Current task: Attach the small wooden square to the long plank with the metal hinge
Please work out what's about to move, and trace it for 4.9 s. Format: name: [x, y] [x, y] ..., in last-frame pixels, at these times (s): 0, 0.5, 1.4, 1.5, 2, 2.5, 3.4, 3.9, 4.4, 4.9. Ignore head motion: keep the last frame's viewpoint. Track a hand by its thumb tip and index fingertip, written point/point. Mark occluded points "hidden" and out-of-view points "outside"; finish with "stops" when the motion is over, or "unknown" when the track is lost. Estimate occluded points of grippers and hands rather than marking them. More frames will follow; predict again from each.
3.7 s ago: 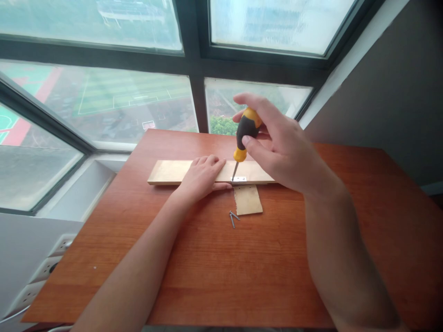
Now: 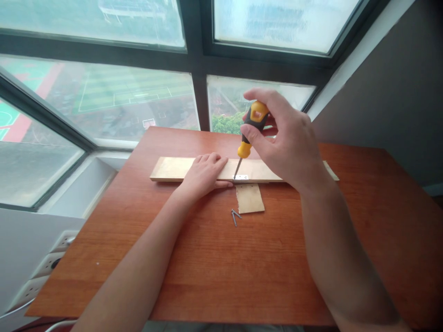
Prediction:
yellow and black screwdriver: [248, 136] [253, 140] [253, 139] [252, 140] [252, 140] [251, 140] [284, 161] [286, 171] stops
left hand: [233, 185]/[230, 160] [232, 184]/[230, 160] [231, 185]/[229, 160] [232, 184]/[229, 161] [232, 184]/[230, 160] [232, 183]/[230, 160] [231, 181]/[229, 162] [233, 172]/[233, 165] [231, 215]/[234, 210] [229, 212]/[232, 213]
right hand: [249, 128]/[243, 99] [246, 130]/[250, 101] [247, 135]/[251, 103] [250, 136]/[248, 101] [242, 133]/[249, 101] [244, 130]/[244, 98] [293, 148]/[306, 132] [299, 156]/[297, 154] [298, 157]/[297, 156] [294, 158]/[294, 157]

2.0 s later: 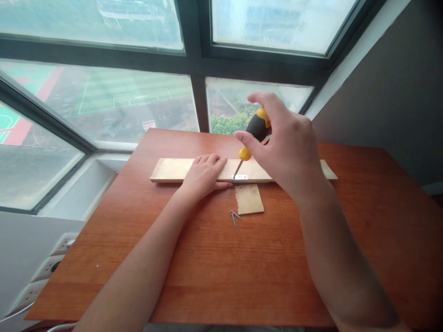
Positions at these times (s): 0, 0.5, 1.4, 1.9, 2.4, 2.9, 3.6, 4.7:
yellow and black screwdriver: [251, 141] [249, 141] [282, 162] [285, 171] [285, 171] [284, 173] [305, 186] [259, 194]
silver screw: [236, 215] [236, 215] [236, 215] [236, 215] [236, 215] [238, 212] [240, 197] hidden
left hand: [231, 185]/[229, 161] [232, 184]/[229, 161] [231, 182]/[229, 163] [232, 173]/[233, 166] [230, 216]/[234, 211] [229, 213]/[232, 214] [232, 199]/[236, 200] [231, 194]/[236, 196]
right hand: [241, 135]/[246, 103] [242, 132]/[242, 101] [291, 149]/[304, 132] [297, 157]/[296, 154] [296, 158]/[296, 156] [293, 159]/[293, 158] [305, 155]/[296, 155] [253, 201]/[253, 192]

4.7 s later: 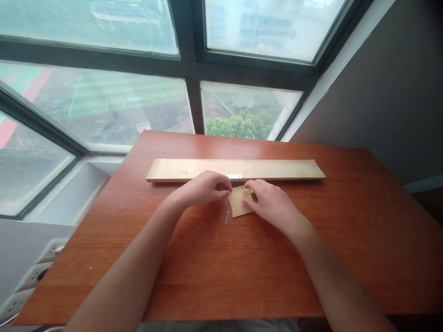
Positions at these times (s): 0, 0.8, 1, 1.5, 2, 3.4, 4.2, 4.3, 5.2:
small wooden square: [241, 202] [242, 203] [241, 203] [237, 201] [236, 201] [237, 201] [238, 203] [237, 203] [231, 212]
left hand: [225, 193]/[230, 196] [226, 212]/[227, 217] [225, 208]/[225, 214] [216, 203]/[217, 208] [214, 198]/[217, 204] [224, 192]/[222, 197] [231, 210]/[223, 195] [232, 210]/[223, 195] [229, 222]/[216, 203]

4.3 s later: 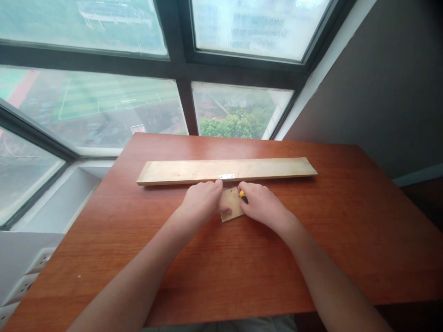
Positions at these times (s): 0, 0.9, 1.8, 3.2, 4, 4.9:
yellow and black screwdriver: [244, 196] [249, 198] [257, 187] [252, 194] [254, 193] [254, 188]
small wooden square: [231, 204] [225, 212] [226, 208] [222, 199] stops
silver screw: hidden hidden hidden [244, 198] [246, 194] [243, 187]
left hand: [226, 211]/[217, 196] [224, 223]/[210, 204] [231, 193]/[225, 199] [222, 190]/[216, 197] stops
right hand: [245, 200]/[241, 198] [240, 204]/[240, 198] [247, 191]/[253, 193] [245, 198]/[249, 195] [246, 197]/[249, 193] [245, 191]/[247, 187]

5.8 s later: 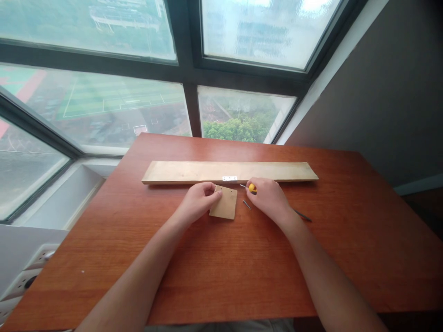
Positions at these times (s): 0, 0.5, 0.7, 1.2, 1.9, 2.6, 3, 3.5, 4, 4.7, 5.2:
silver screw: [243, 186] [239, 183] [238, 184] [239, 183] [239, 184] [238, 184] [240, 183] [238, 186] [246, 198] [241, 193] [240, 188]
right hand: [245, 191]/[248, 186] [241, 189]/[245, 186] [241, 188]/[244, 187] [241, 189]/[245, 186] [241, 189]/[245, 187] [241, 188]/[245, 188] [247, 187]/[246, 189] [245, 188]/[243, 190] [249, 199]/[247, 198] [246, 195]/[247, 198] [246, 190]/[243, 191]

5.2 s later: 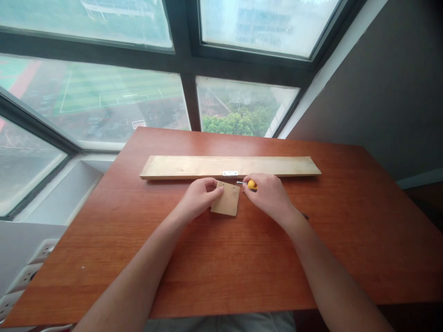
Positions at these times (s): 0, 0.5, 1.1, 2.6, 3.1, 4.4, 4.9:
yellow and black screwdriver: [253, 185] [254, 182] [255, 183] [250, 184] [251, 182] [251, 175] [247, 176]
small wooden square: [226, 199] [229, 198] [232, 203] [228, 197] [225, 192] [232, 191] [232, 192]
right hand: [247, 185]/[244, 186] [250, 183]/[248, 184] [251, 182]/[248, 184] [245, 180]/[243, 182] [245, 180]/[243, 181] [245, 176]/[240, 176] [242, 177]/[238, 179]

